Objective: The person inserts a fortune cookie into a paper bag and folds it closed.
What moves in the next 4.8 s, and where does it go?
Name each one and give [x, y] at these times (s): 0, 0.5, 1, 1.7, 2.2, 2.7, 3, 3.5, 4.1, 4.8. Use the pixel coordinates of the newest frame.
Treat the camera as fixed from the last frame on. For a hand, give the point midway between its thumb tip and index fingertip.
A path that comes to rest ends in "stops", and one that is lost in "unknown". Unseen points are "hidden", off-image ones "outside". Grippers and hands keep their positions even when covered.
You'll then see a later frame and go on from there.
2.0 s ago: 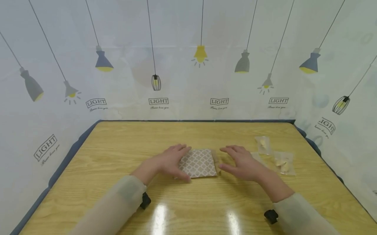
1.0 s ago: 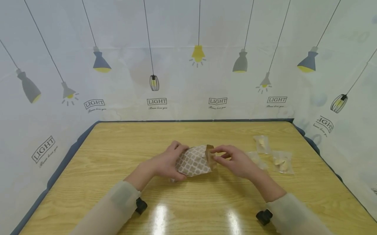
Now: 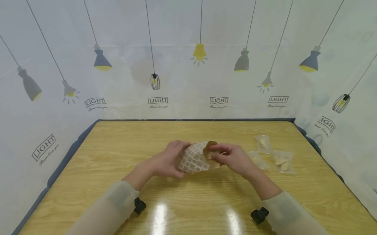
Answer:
fortune cookie in clear wrapper: [283, 162] [283, 162] [283, 162] [283, 162] [283, 162] [283, 162] [287, 155] [262, 148] [239, 146] [217, 152]
right hand: [210, 151] [211, 152] [214, 150] [266, 148] [283, 155] [280, 156] [282, 149] [260, 143] [239, 142] [218, 146]

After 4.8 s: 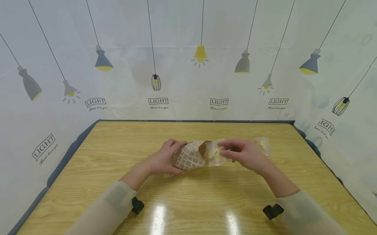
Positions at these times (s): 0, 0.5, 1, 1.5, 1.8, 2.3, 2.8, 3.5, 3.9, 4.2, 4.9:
fortune cookie in clear wrapper: [217, 153] [210, 152] [208, 152] [207, 154] stops
right hand: [218, 148] [214, 147] [210, 149] [207, 150] [216, 148] [255, 147] [265, 142] [261, 144] [261, 146] [262, 148] [262, 141]

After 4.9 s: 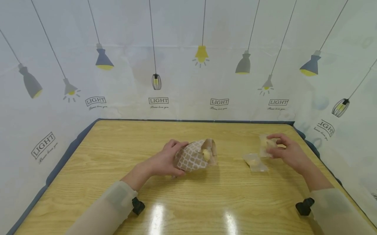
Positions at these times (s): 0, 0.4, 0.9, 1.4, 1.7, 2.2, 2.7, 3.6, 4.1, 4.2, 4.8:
fortune cookie in clear wrapper: [269, 146] [253, 146] [238, 151] [226, 150] [219, 151] [212, 151] [211, 152] stops
right hand: [262, 142] [249, 141] [238, 147] [228, 146] [223, 147] [214, 147] [211, 150] [213, 151] [216, 149] [221, 148] [251, 148]

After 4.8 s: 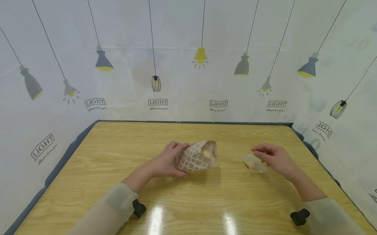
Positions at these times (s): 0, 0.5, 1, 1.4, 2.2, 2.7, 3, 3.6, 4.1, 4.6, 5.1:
fortune cookie in clear wrapper: [254, 164] [253, 163] [252, 165] [249, 161] [233, 153] [224, 156] [221, 155] [218, 153] [215, 154] [213, 155] [209, 152]
right hand: [250, 150] [252, 159] [250, 161] [246, 157] [234, 150] [226, 152] [224, 151] [219, 150] [214, 151] [210, 153] [217, 149]

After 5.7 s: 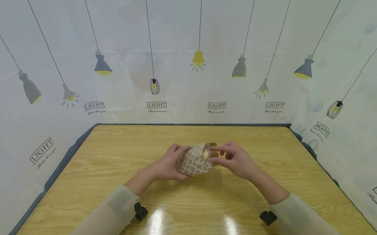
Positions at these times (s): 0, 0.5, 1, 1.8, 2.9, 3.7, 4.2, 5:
patterned brown paper bag: [196, 160] [196, 161] [196, 156] [197, 149] [199, 153] [201, 153] [202, 155] [201, 162]
fortune cookie in clear wrapper: [206, 154] [204, 156] [202, 151] [202, 140] [200, 144] hidden hidden hidden
left hand: [191, 160] [191, 160] [189, 157] [192, 152] [191, 142] [195, 149] [196, 146] [195, 145]
right hand: [210, 154] [207, 155] [212, 149] [206, 151] [213, 144] [209, 150] stops

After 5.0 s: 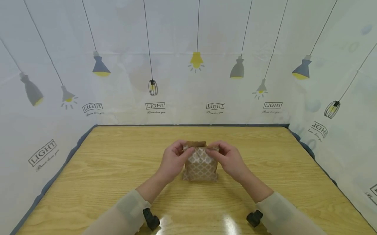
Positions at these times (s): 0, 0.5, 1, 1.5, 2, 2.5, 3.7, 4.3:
patterned brown paper bag: [200, 163] [202, 163] [203, 164] [202, 164] [202, 169] [202, 172] [202, 177] [201, 179]
left hand: [194, 146] [195, 147] [192, 148] [192, 148] [194, 150] [193, 153] [200, 154] [200, 153]

